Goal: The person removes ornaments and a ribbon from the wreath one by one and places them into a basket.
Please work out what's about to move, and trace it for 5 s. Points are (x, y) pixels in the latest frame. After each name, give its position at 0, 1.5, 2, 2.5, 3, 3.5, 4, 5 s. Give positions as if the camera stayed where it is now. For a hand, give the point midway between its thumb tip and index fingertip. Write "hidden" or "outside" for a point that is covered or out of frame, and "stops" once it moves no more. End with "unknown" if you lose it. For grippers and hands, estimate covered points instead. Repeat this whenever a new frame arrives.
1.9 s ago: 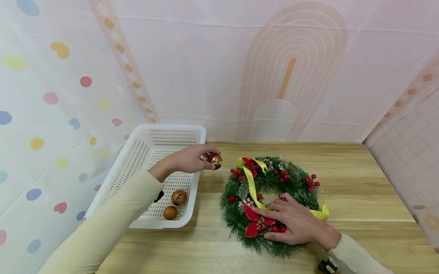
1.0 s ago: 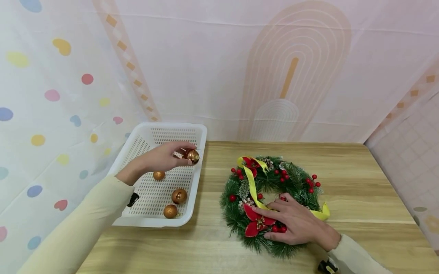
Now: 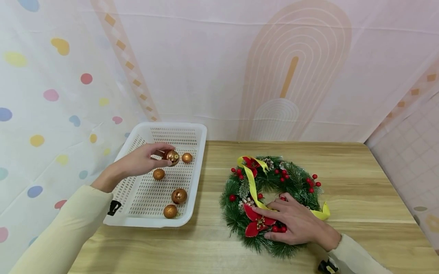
shiny copper ball ornament: (172, 158) (177, 180) stops
left hand: (165, 157) (164, 159) (170, 161) (175, 164) (187, 166) (223, 180) (244, 184) (242, 185)
right hand: (249, 220) (249, 220) (253, 214) (284, 182) (290, 182) stops

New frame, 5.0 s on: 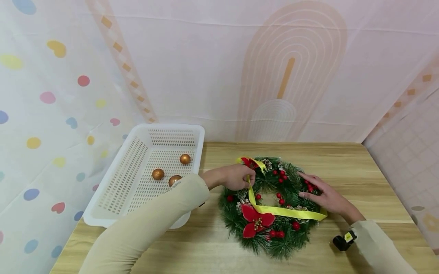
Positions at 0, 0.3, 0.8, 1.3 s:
yellow ribbon: (260, 209) (262, 207) (264, 198) (261, 194)
left hand: (241, 186) (239, 183) (232, 174) (226, 172)

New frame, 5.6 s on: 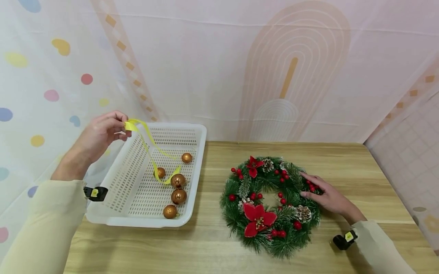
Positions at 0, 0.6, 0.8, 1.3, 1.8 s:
yellow ribbon: (151, 155) (152, 163) (152, 166) (139, 189) (161, 185)
left hand: (117, 123) (128, 137) (130, 140) (134, 144) (133, 146)

